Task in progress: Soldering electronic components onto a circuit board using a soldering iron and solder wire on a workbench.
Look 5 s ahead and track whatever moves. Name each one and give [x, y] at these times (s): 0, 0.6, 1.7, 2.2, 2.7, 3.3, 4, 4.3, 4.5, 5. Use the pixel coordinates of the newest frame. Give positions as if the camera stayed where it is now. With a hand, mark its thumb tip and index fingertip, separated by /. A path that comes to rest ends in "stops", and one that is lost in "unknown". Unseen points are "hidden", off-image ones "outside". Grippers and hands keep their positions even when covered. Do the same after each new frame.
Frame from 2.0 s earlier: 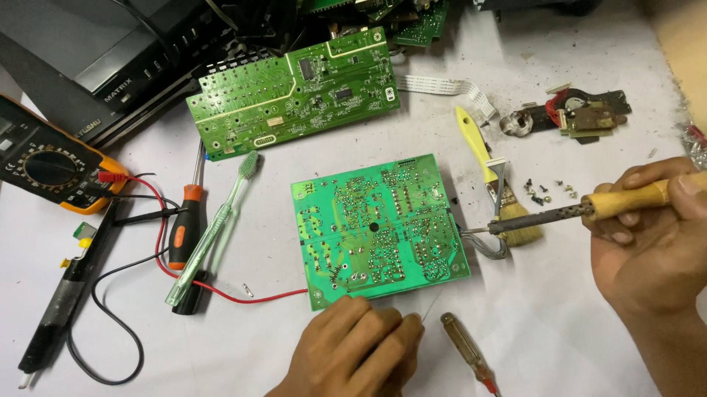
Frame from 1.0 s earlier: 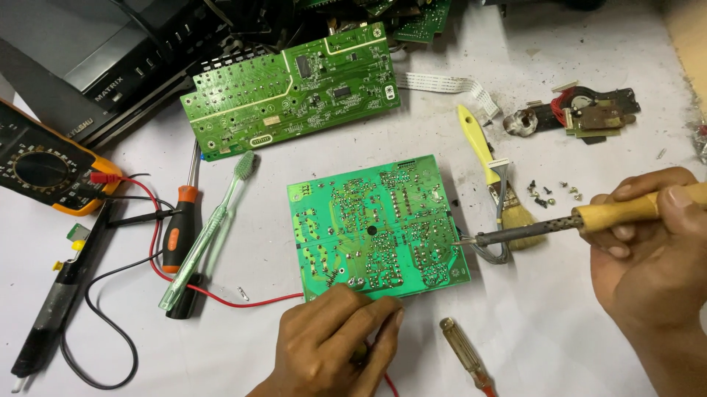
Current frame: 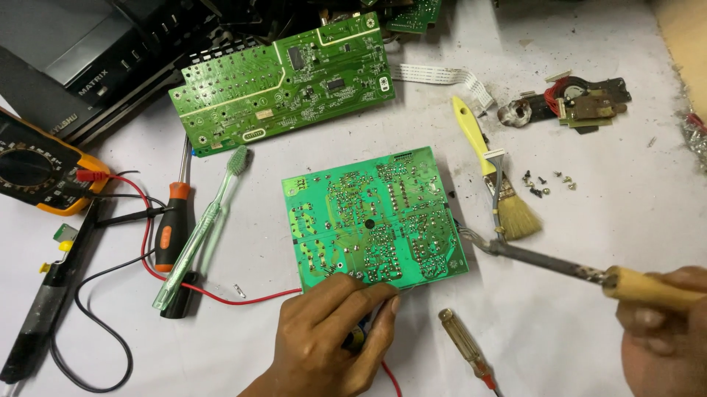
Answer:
wooden-handled soldering iron: [614, 282] [577, 314] [569, 310] stops
right hand: [679, 303]/[675, 280] [645, 336]/[623, 315] [612, 305]/[600, 345] [611, 305]/[600, 343] [612, 306]/[600, 344] [637, 339]/[616, 317] [629, 320]/[608, 326] [626, 312]/[601, 326] [618, 309]/[599, 341] [618, 307]/[600, 341]

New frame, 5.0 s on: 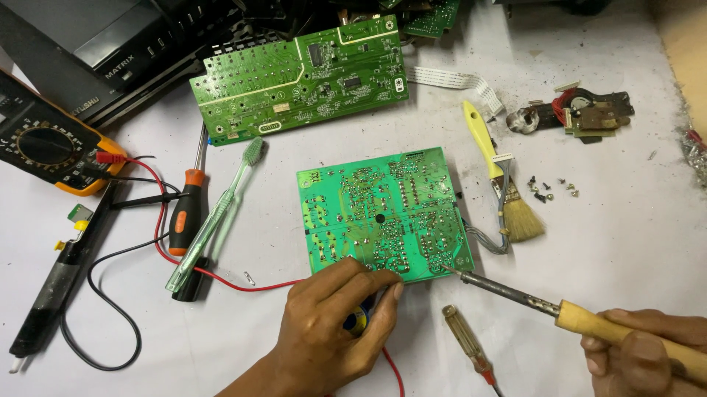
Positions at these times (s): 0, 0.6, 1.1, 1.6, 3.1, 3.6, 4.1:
wooden-handled soldering iron: [567, 316] [567, 316] [569, 318] [571, 320] hidden [692, 146] [672, 162]
left hand: [400, 287]/[395, 285] [399, 286]/[394, 285] [397, 286]/[395, 285] [398, 286]/[393, 285] [390, 288]/[390, 281] [390, 285]/[390, 283] [422, 351]/[430, 349]

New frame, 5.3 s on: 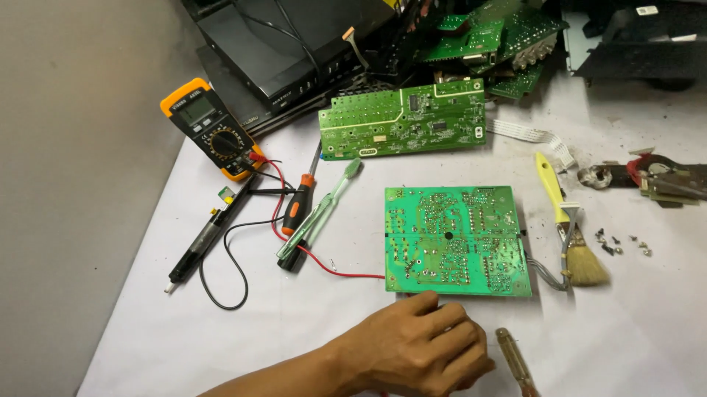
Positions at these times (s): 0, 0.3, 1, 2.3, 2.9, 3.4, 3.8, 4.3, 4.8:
wooden-handled soldering iron: hidden hidden outside outside outside outside outside [702, 208] [658, 214]
translucent green toothbrush: [321, 207] [321, 207] [332, 200] [507, 183] [539, 191] [520, 173] [498, 178] [491, 167] [481, 138]
left hand: [493, 351]/[464, 342] [322, 187]/[304, 190] [309, 208]/[315, 208] [432, 225]/[494, 166] [471, 222]/[529, 166] [445, 220]/[506, 152] [446, 206]/[489, 154] [441, 198]/[479, 145] [432, 178]/[469, 126]

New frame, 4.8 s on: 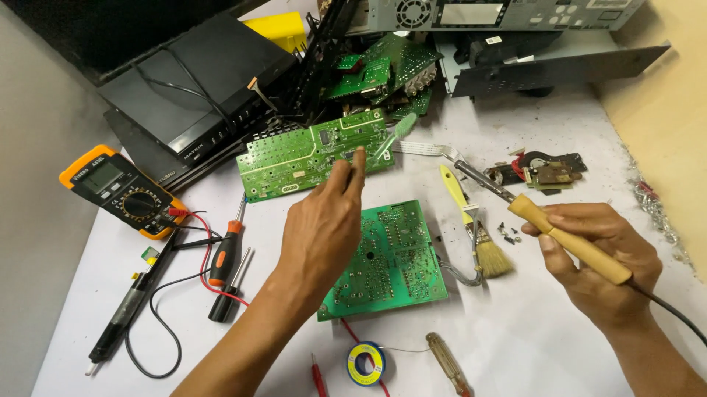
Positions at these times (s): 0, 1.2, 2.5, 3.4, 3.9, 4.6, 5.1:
wooden-handled soldering iron: [519, 205] [506, 215] [517, 210] [547, 192] [562, 188] [563, 183] [567, 185]
translucent green toothbrush: [369, 163] [386, 175] [392, 194] [392, 185] [334, 173] [246, 256] [241, 248]
left hand: [340, 204]/[361, 153] [346, 210]/[378, 164] [355, 216]/[381, 176] [364, 209]/[388, 168] [295, 217]/[323, 160] [231, 280]/[242, 243] [362, 375]/[375, 341]
right hand: [545, 241]/[555, 225] [525, 250]/[532, 242] [549, 247]/[559, 233] [591, 197]/[599, 220] [612, 192]/[604, 199] [612, 184]/[589, 190] [604, 192]/[599, 195]

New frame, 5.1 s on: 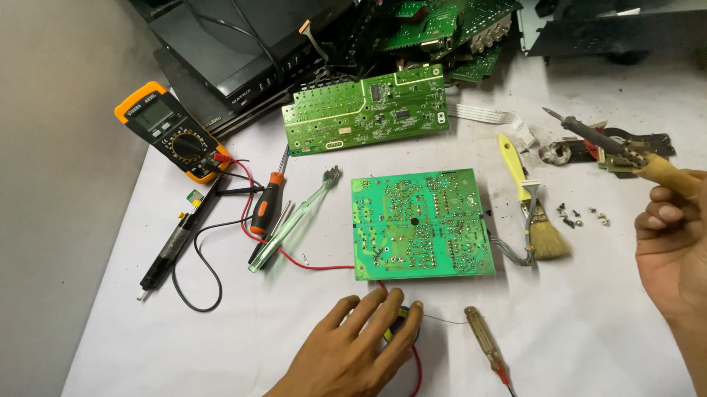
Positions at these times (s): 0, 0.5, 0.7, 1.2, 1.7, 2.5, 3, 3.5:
wooden-handled soldering iron: [651, 167] [642, 171] [632, 176] [625, 190] [612, 204] [606, 226] [578, 316] [550, 311]
blue and yellow solder wire spool: [401, 326] [368, 306] [328, 214] [304, 221] [319, 230] [321, 237] [327, 234] [327, 230]
left hand: [401, 337]/[416, 306] [388, 317]/[392, 280] [353, 212]/[354, 202] [337, 219]/[333, 210] [350, 226]/[352, 218] [355, 231]/[354, 224] [359, 235]/[353, 226] [360, 234]/[352, 222]
right hand: [700, 178]/[690, 182] [685, 194]/[669, 183] [680, 204]/[661, 191] [675, 204]/[663, 197] [659, 223]/[656, 209] [655, 244]/[652, 231] [630, 314]/[618, 323] [617, 329]/[597, 308]

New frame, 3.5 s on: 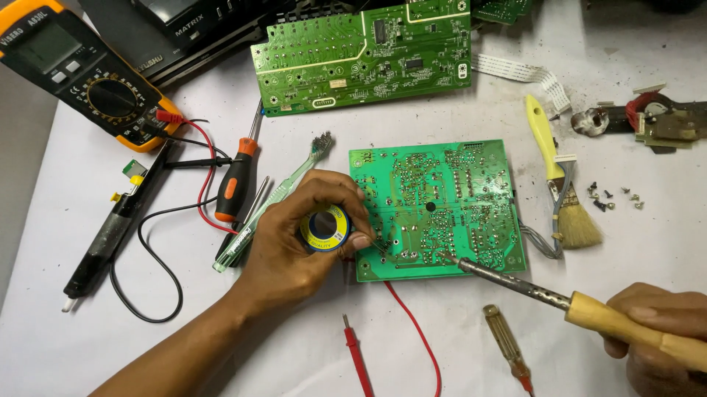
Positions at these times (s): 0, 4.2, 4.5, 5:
wooden-handled soldering iron: [577, 309] [562, 332] [561, 331] [559, 323]
right hand: [657, 333]/[636, 309] [623, 334]/[570, 373] [618, 362]/[585, 359] [615, 328]/[565, 363]

